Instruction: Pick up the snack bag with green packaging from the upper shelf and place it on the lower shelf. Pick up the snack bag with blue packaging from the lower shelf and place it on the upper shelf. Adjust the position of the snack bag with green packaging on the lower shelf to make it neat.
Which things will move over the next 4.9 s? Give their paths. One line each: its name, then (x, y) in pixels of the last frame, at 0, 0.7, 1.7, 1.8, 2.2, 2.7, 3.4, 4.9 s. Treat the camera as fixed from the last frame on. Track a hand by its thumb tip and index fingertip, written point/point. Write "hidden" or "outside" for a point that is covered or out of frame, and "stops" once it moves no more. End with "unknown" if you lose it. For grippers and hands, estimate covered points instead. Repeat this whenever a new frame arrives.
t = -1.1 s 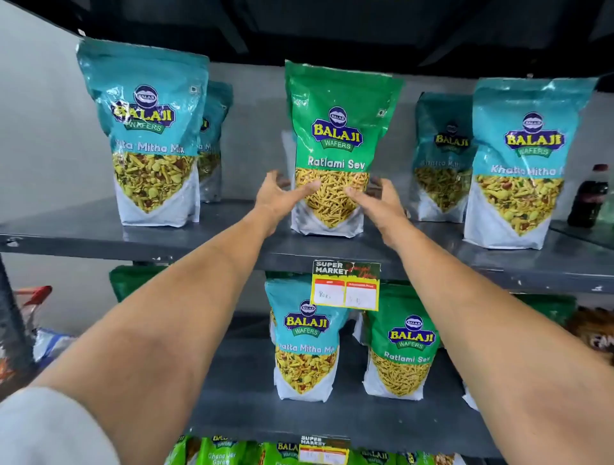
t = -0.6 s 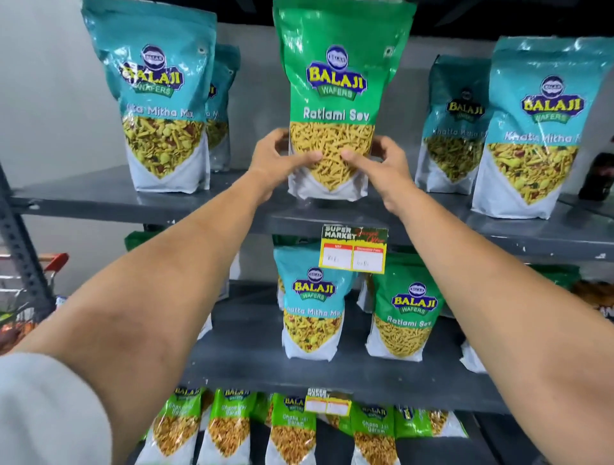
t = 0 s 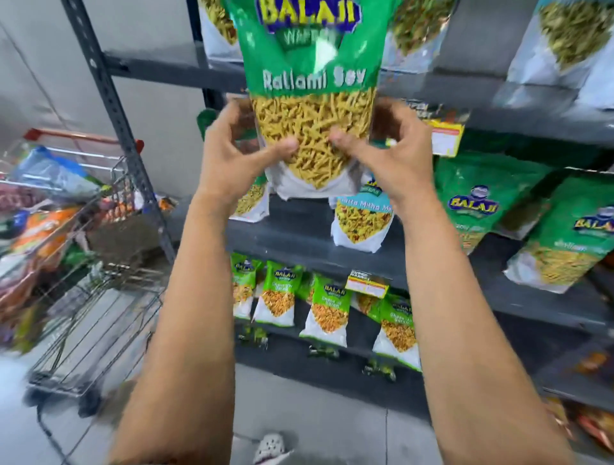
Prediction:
green Balaji Ratlami Sev snack bag: (313, 72) (293, 168) (302, 179) (302, 179) (302, 179) (302, 179) (302, 179) (308, 189)
blue Balaji Khatta Mitha Mix snack bag: (362, 209) (362, 209) (374, 198) (380, 205) (391, 231) (435, 55) outside hidden
left hand: (299, 142)/(273, 117) (283, 218)/(273, 195) (359, 234)/(340, 217) (364, 242)/(345, 224) (376, 285)/(353, 252) (408, 146)/(365, 104) (416, 29)/(392, 11) (299, 225)/(279, 205)
right hand: (332, 130)/(356, 113) (299, 217)/(316, 208) (376, 236)/(391, 223) (381, 240)/(396, 228) (394, 276)/(410, 254) (440, 136)/(464, 115) (451, 22)/(468, 14) (307, 226)/(325, 213)

